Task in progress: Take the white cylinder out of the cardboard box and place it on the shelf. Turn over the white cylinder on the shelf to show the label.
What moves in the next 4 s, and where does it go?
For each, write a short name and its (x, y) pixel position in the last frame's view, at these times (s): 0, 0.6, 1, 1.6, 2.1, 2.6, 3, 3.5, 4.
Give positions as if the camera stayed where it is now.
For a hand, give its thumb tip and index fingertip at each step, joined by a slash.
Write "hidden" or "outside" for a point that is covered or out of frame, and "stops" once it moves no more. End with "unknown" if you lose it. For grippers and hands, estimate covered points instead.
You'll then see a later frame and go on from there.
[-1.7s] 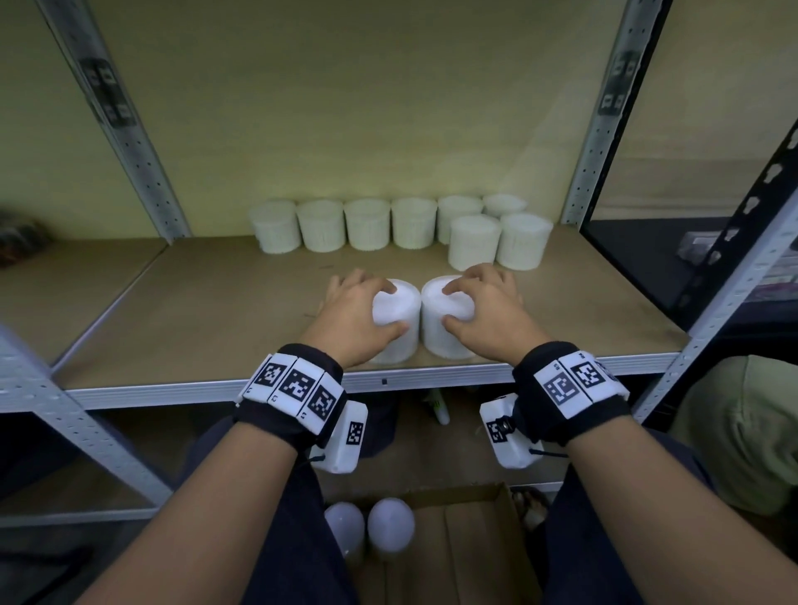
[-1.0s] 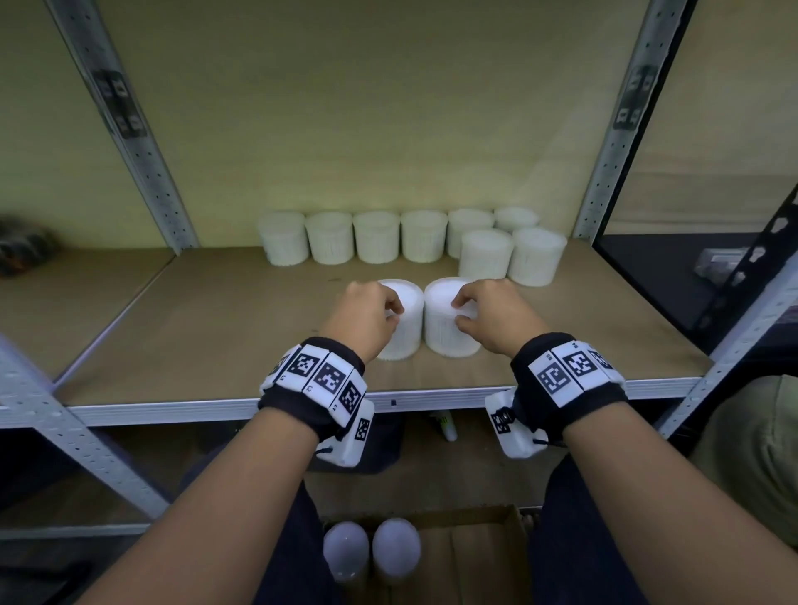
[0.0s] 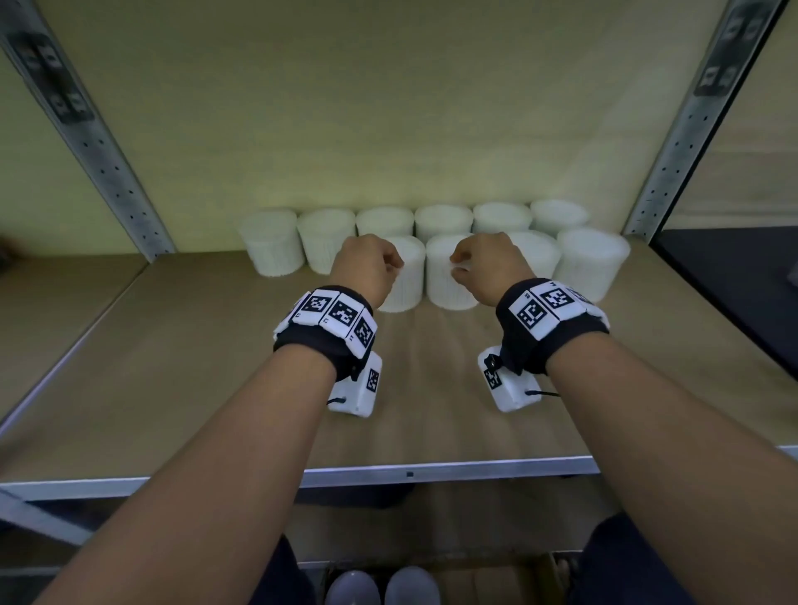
white cylinder tub: (353, 590) (353, 590) (353, 590) (353, 590) (371, 590) (372, 593) (372, 598) (367, 593) (348, 547)
white cylinder tub: (411, 588) (411, 588) (411, 588) (411, 588) (407, 594) (410, 592) outside (425, 578) (434, 537)
left hand: (392, 261)/(399, 259) (401, 298)/(391, 262) (364, 396)/(356, 358) (349, 572)/(346, 532) outside/(365, 584) outside/(370, 595) outside outside/(364, 575) outside/(354, 535)
right hand: (458, 265)/(455, 256) (459, 284)/(460, 256) (435, 390)/(433, 360) (396, 552)/(392, 527) outside/(402, 584) outside/(391, 578) outside/(405, 592) outside/(410, 565) outside/(423, 529)

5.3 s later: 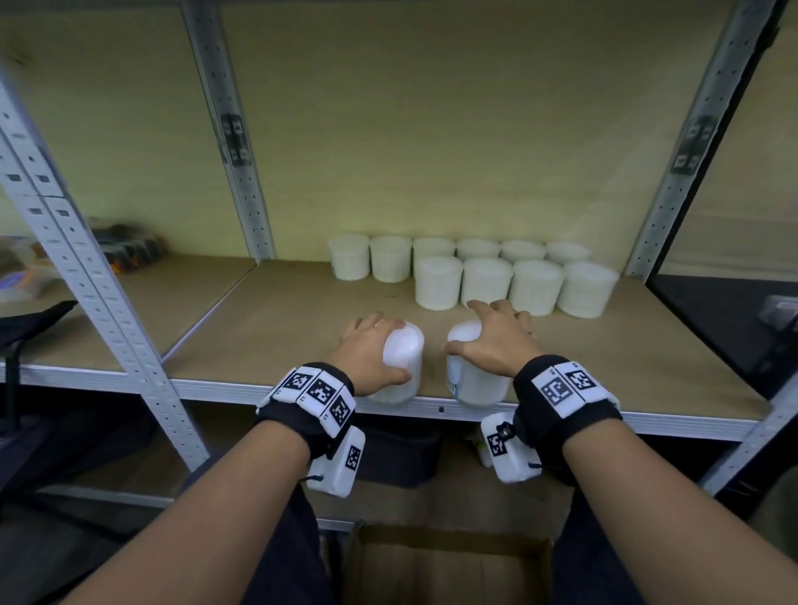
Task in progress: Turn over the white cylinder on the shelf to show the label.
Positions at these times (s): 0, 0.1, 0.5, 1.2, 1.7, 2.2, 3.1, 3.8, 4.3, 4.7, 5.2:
white cylinder tub: (398, 363) (398, 364) (400, 362) (369, 326) (351, 294) (350, 276) (341, 275) stops
white cylinder tub: (475, 364) (476, 363) (474, 363) (416, 332) (386, 298) (383, 282) stops
left hand: (410, 374)/(404, 322) (410, 371)/(406, 323) (404, 355)/(406, 340) (369, 319)/(373, 310) (348, 289)/(351, 281) (346, 272)/(351, 267) (471, 241)/(465, 231) (560, 277)/(545, 266) stops
right hand: (446, 346)/(468, 307) (462, 346)/(471, 314) (486, 369)/(475, 344) (411, 330)/(411, 311) (378, 290)/(385, 280) (377, 272)/(383, 267) (510, 240)/(515, 236) (590, 271)/(604, 270) (586, 273)/(599, 274) (587, 274)/(600, 271) (586, 279)/(593, 275)

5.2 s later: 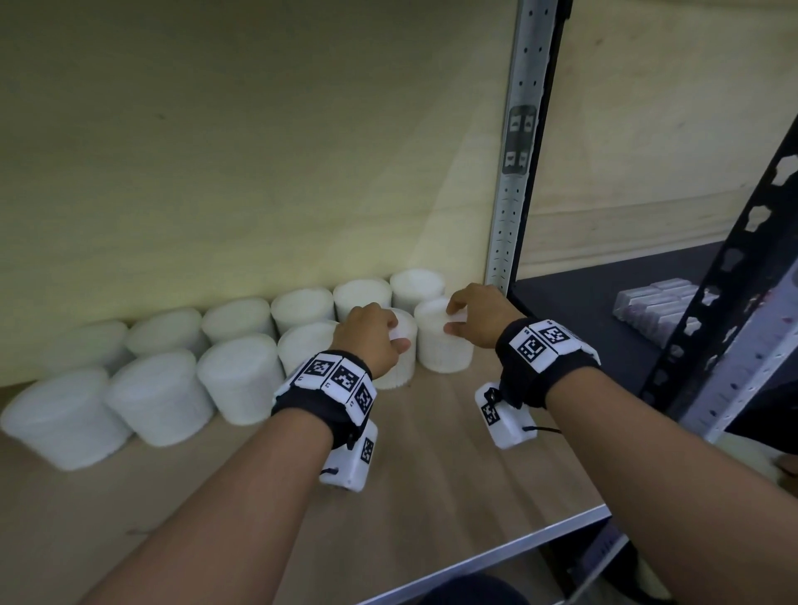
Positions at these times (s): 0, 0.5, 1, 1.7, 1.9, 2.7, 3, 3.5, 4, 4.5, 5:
left hand: (405, 338)/(391, 317) (405, 339)/(392, 320) (405, 339)/(392, 320) (405, 338)/(394, 320) (405, 339)/(394, 321) (405, 338)/(394, 321) (404, 338)/(396, 321) (404, 338)/(395, 321) (404, 337)/(396, 320) (365, 343)/(396, 329) (412, 328)/(383, 311)
right hand: (442, 329)/(449, 317) (453, 322)/(435, 319) (427, 319)/(452, 303) (449, 316)/(431, 302) (428, 315)/(454, 303) (450, 321)/(431, 300) (432, 314)/(457, 299) (441, 324)/(440, 302) (455, 327)/(432, 306) stops

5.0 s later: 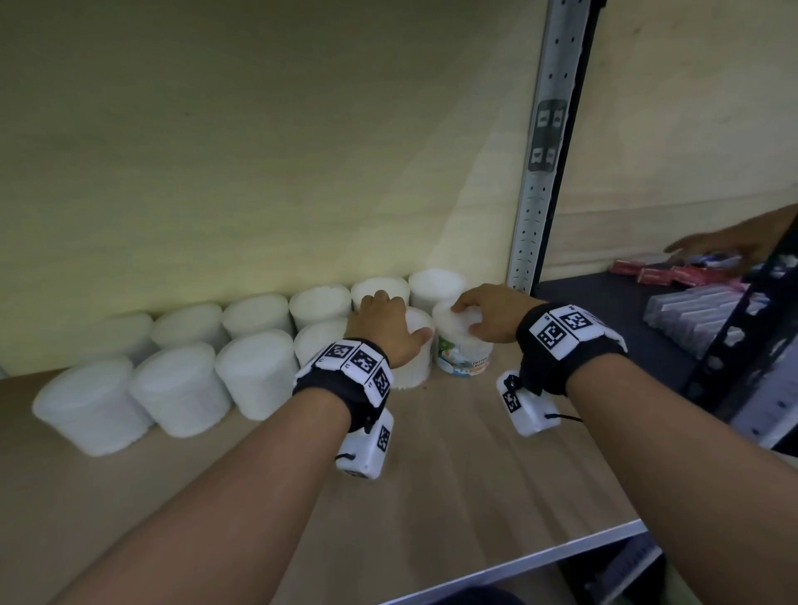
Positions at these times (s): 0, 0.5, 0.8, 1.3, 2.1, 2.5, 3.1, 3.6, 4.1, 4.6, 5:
white cylinder tub: (317, 342) (317, 342) (317, 342) (317, 342) (317, 342) (317, 342) (317, 342) (317, 342) (317, 342) (317, 342) (325, 364)
white cylinder tub: (409, 349) (408, 352) (409, 351) (409, 352) (407, 355) (418, 389) (457, 474) (465, 490) (455, 498) stops
white cylinder tub: (463, 339) (463, 339) (462, 338) (462, 339) (464, 341) (483, 373) (543, 457) (557, 473) (574, 415) stops
left hand: (430, 329)/(401, 311) (395, 339)/(422, 318) (407, 326)/(409, 303) (422, 338)/(403, 307) (398, 349)/(420, 317) (414, 384)/(437, 347) (463, 480)/(488, 424) (477, 507)/(501, 435) (435, 461)/(449, 404) (257, 386)/(262, 347) (258, 350)/(253, 322)
right hand: (473, 328)/(451, 308) (472, 327)/(451, 308) (471, 328)/(450, 309) (470, 328)/(451, 310) (471, 331)/(452, 312) (496, 360)/(473, 336) (563, 451)/(527, 406) (578, 468)/(538, 419) (518, 423)/(500, 389) (322, 353)/(337, 330) (307, 342)/(335, 308)

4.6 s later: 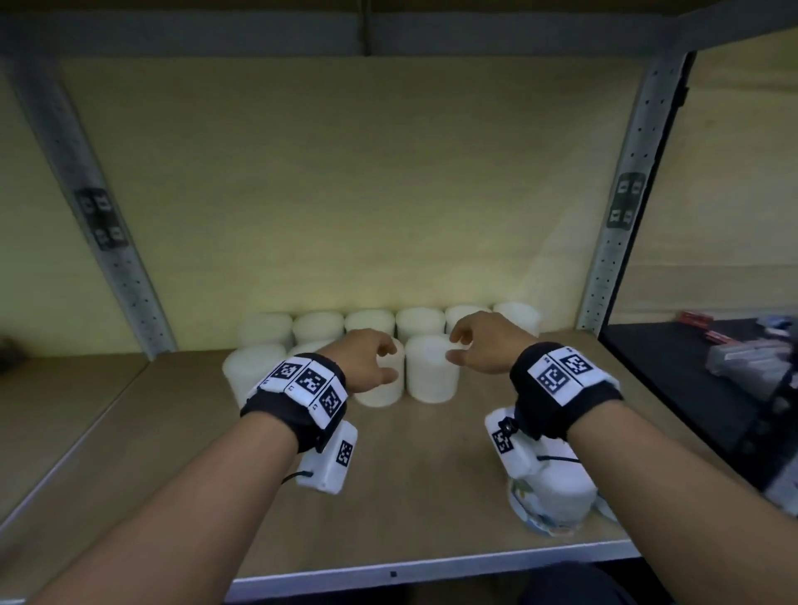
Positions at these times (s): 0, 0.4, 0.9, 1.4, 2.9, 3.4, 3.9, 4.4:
left hand: (398, 371)/(396, 344) (387, 348)/(379, 328) (389, 357)/(376, 337) stops
right hand: (445, 354)/(451, 339) (421, 347)/(439, 325) (426, 357)/(438, 339) (428, 353)/(438, 342) (419, 356)/(439, 335) (440, 353)/(415, 338) (417, 354)/(438, 336) (441, 356)/(420, 340)

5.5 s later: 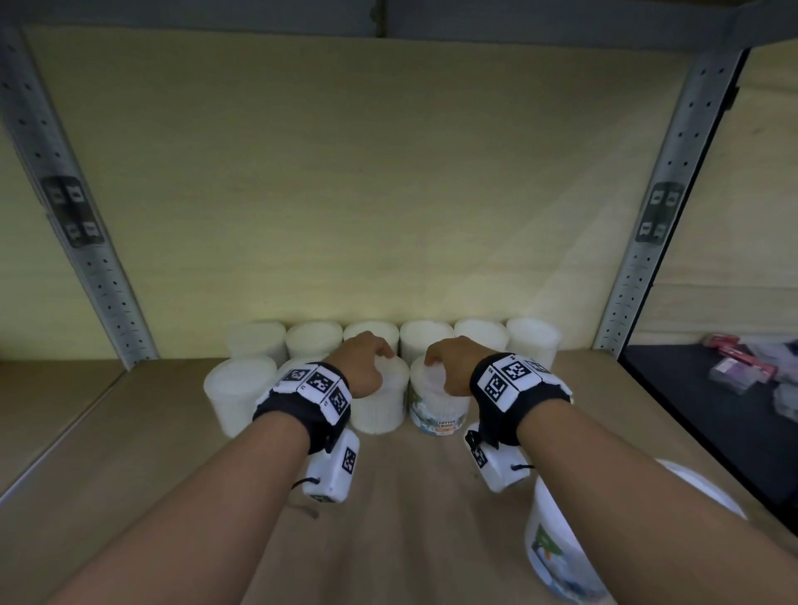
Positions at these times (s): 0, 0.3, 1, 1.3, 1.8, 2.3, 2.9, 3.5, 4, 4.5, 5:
white cylinder tub: (380, 395) (385, 396) (379, 397) (384, 397) (382, 396) (382, 402) (382, 461) (385, 539) (392, 552) stops
white cylinder tub: (438, 397) (438, 397) (438, 397) (438, 397) (438, 397) (439, 403) (454, 463) (477, 543) (486, 554) stops
white cylinder tub: (238, 393) (238, 393) (238, 393) (238, 393) (238, 393) (238, 393) (238, 393) (238, 393) (238, 393) (238, 393) (251, 405)
left hand: (372, 373)/(388, 353) (399, 373)/(371, 356) (368, 370)/(396, 357) (399, 374)/(373, 356) (373, 380)/(397, 357) (377, 388)/(398, 363) (383, 450)/(401, 413) (393, 532)/(414, 479) (404, 548)/(423, 495) (369, 496)/(395, 452) (262, 391)/(262, 363)
right hand: (448, 378)/(427, 354) (448, 378)/(426, 356) (448, 377)/(427, 356) (448, 379)/(428, 357) (448, 377)/(428, 355) (449, 385)/(438, 367) (463, 450)/(450, 416) (489, 541)/(462, 481) (500, 550)/(469, 485) (457, 488)/(441, 444) (340, 378)/(339, 367)

